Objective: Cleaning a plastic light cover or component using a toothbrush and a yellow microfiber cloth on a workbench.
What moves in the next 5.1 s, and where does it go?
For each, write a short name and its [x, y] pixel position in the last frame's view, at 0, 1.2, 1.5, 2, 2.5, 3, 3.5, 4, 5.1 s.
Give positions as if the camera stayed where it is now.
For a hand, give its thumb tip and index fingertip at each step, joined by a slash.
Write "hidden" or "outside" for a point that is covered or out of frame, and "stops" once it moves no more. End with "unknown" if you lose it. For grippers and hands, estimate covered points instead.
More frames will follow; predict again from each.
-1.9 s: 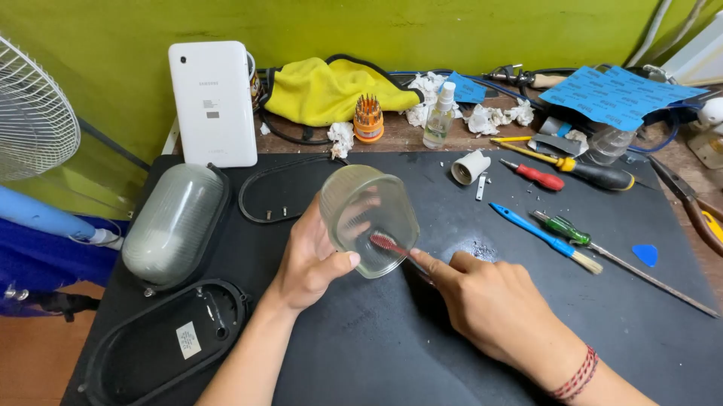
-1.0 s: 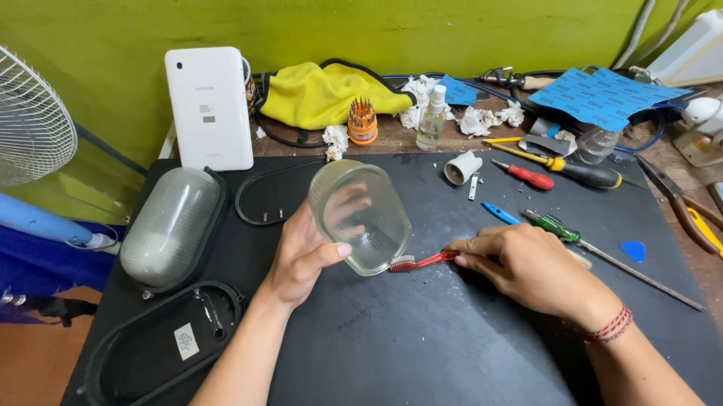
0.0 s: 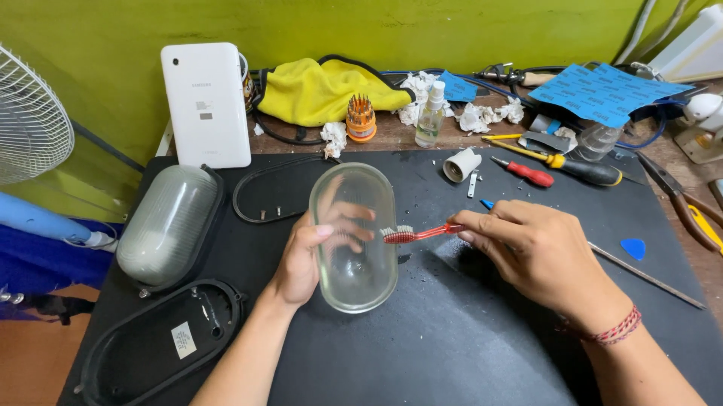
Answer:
clear ribbed oval light cover: [354, 237] [360, 259] [367, 263] [372, 264] [369, 260] [367, 256] [368, 256] [369, 258] [362, 265]
red toothbrush: [435, 232] [442, 210] [421, 209] [422, 220] [402, 244] [376, 293] [377, 301] [370, 310] [449, 210]
left hand: [327, 229]/[348, 177] [333, 225]/[359, 183] [345, 232]/[370, 187] [314, 229]/[371, 184] [301, 216]/[369, 183] [321, 209]/[362, 184] [335, 210]/[366, 185] [337, 211]/[365, 187] [324, 207]/[370, 183]
right hand: [468, 235]/[454, 219] [462, 217]/[449, 206] [436, 218]/[427, 211] [434, 232]/[438, 235] [418, 255]/[423, 256] [391, 294]/[401, 289] [395, 303]/[404, 300] [389, 310]/[403, 303] [467, 227]/[466, 218]

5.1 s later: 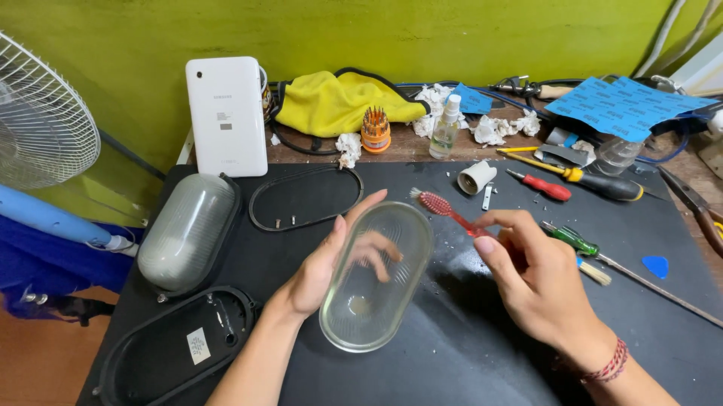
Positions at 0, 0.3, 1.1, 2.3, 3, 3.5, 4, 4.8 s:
clear ribbed oval light cover: [376, 276] [394, 280] [412, 274] [364, 250] [369, 255] stops
red toothbrush: [464, 223] [443, 230] [476, 218] [418, 275] [420, 254] [421, 265] [426, 246] [423, 214]
left hand: [340, 219]/[385, 195] [351, 229]/[394, 204] [413, 362]/[410, 238] [310, 229]/[350, 190] [325, 212]/[369, 193] [326, 204]/[367, 191] [321, 205]/[363, 188] [332, 213]/[371, 195]
right hand: [483, 241]/[481, 232] [454, 248]/[440, 219] [482, 232]/[485, 248] [428, 278]/[453, 277] [437, 255]/[475, 271] [434, 267]/[470, 274] [446, 247]/[480, 254] [432, 214]/[468, 235]

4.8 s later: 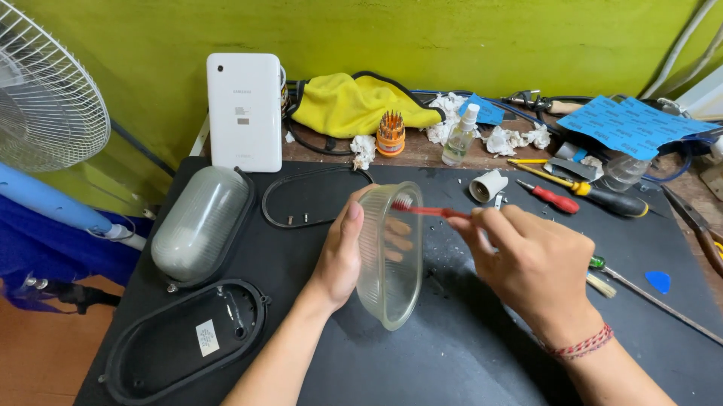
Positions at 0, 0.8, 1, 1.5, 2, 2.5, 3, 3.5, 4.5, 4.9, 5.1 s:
red toothbrush: [443, 212] [449, 212] [430, 261] [428, 240] [460, 218] [443, 299] [456, 218] [436, 249] [435, 286] [457, 226] [456, 246]
left hand: [356, 206]/[390, 192] [354, 203]/[388, 189] [344, 198]/[390, 194] [348, 199]/[388, 190] [354, 205]/[390, 192] [348, 202]/[385, 190] [354, 207]/[391, 192] [355, 207]/[388, 189] [348, 198]/[386, 188] [355, 202]/[392, 192] [355, 203]/[391, 192]
right hand: [452, 213]/[487, 234] [459, 213]/[501, 238] [439, 264]/[472, 266] [443, 244]/[478, 255] [480, 222]/[520, 256] [457, 299]/[494, 304] [472, 223]/[514, 252] [449, 249]/[486, 265] [448, 285]/[482, 291] [472, 232]/[514, 259] [474, 252]/[506, 267]

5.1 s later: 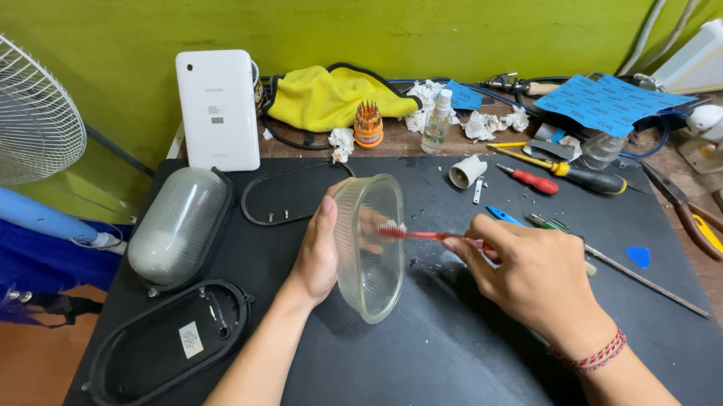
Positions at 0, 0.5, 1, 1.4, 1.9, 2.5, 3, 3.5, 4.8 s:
clear ribbed oval light cover: [369, 247] [367, 244] [368, 245] [360, 241] [358, 234] [371, 254] [369, 248] [379, 245] [381, 233]
red toothbrush: [434, 236] [436, 244] [426, 279] [416, 254] [428, 228] [418, 237] [446, 241] [430, 239] [399, 264]
left hand: [329, 199]/[368, 185] [326, 198]/[366, 183] [326, 199]/[366, 184] [312, 191]/[371, 188] [292, 197]/[343, 185] [303, 228]/[358, 217] [303, 186]/[329, 202] [314, 181]/[375, 202] [351, 217]/[366, 199]
right hand: [452, 241]/[484, 254] [451, 250]/[489, 260] [439, 282]/[470, 281] [432, 263]/[468, 264] [442, 235]/[469, 236] [427, 246]/[459, 243] [463, 250]/[493, 260] [441, 247]/[467, 250] [413, 280]/[433, 279]

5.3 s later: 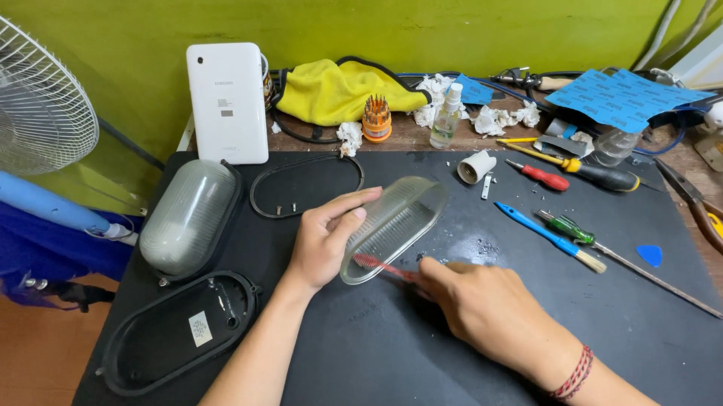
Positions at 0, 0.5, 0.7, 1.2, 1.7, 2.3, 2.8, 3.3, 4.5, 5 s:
clear ribbed oval light cover: [393, 228] [393, 227] [391, 228] [390, 225] [383, 231] [374, 204] [382, 195] [388, 198] [380, 194] [377, 198]
red toothbrush: [400, 273] [393, 279] [446, 243] [429, 265] [484, 206] hidden hidden [446, 186] stops
yellow microfiber cloth: [346, 91] [346, 91] [346, 91] [346, 91] [346, 91] [346, 91] [346, 91] [346, 91] outside outside
left hand: [362, 212]/[377, 195] [359, 210]/[376, 195] [359, 212]/[376, 195] [357, 205]/[374, 191] [355, 200]/[365, 183] [315, 177]/[329, 172] [349, 249]/[337, 151] [372, 244]/[347, 167] [365, 237]/[338, 167] [363, 243]/[339, 171]
right hand: [420, 290]/[446, 291] [410, 297]/[428, 303] [461, 255]/[484, 258] [448, 274]/[459, 270] [503, 230]/[502, 224] [436, 236]/[422, 146] [421, 231]/[418, 151] [417, 76]/[398, 57] outside outside

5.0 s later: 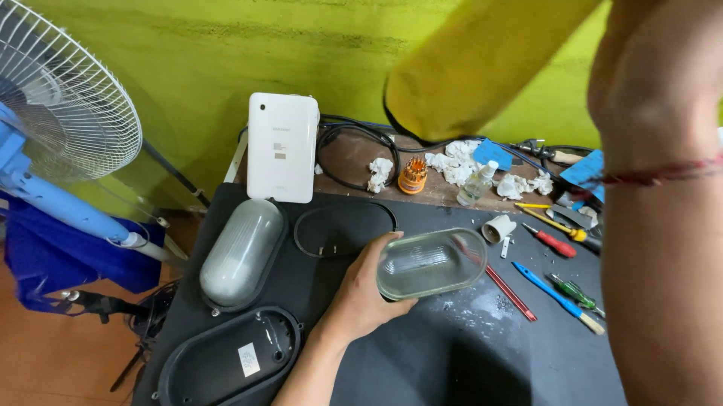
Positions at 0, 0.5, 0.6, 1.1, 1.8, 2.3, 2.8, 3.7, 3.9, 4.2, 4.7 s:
clear ribbed oval light cover: [432, 263] [433, 262] [433, 262] [437, 260] [428, 267] [430, 266] [435, 253] [434, 261] [443, 254] [446, 251] [440, 256]
yellow microfiber cloth: [480, 65] [584, 340] [529, 371] [527, 332] [503, 303] [500, 299] [483, 307] [499, 302] [483, 304] [488, 305] [494, 303]
left hand: [416, 299]/[400, 235] [416, 302]/[401, 236] [416, 300]/[402, 237] [420, 299]/[406, 236] [415, 301]/[406, 240] [420, 299]/[411, 246] [384, 295]/[410, 251] [422, 304]/[419, 255] [402, 291]/[416, 253] [409, 300]/[416, 257] [427, 303]/[417, 256]
right hand: outside [657, 281]/[648, 278] [610, 290]/[592, 301] [454, 374]/[468, 346] [447, 288]/[442, 277] [410, 310]/[433, 263] [397, 330]/[392, 283] [425, 314]/[436, 269] [420, 333]/[400, 286] [391, 340]/[401, 274] [404, 318]/[425, 258]

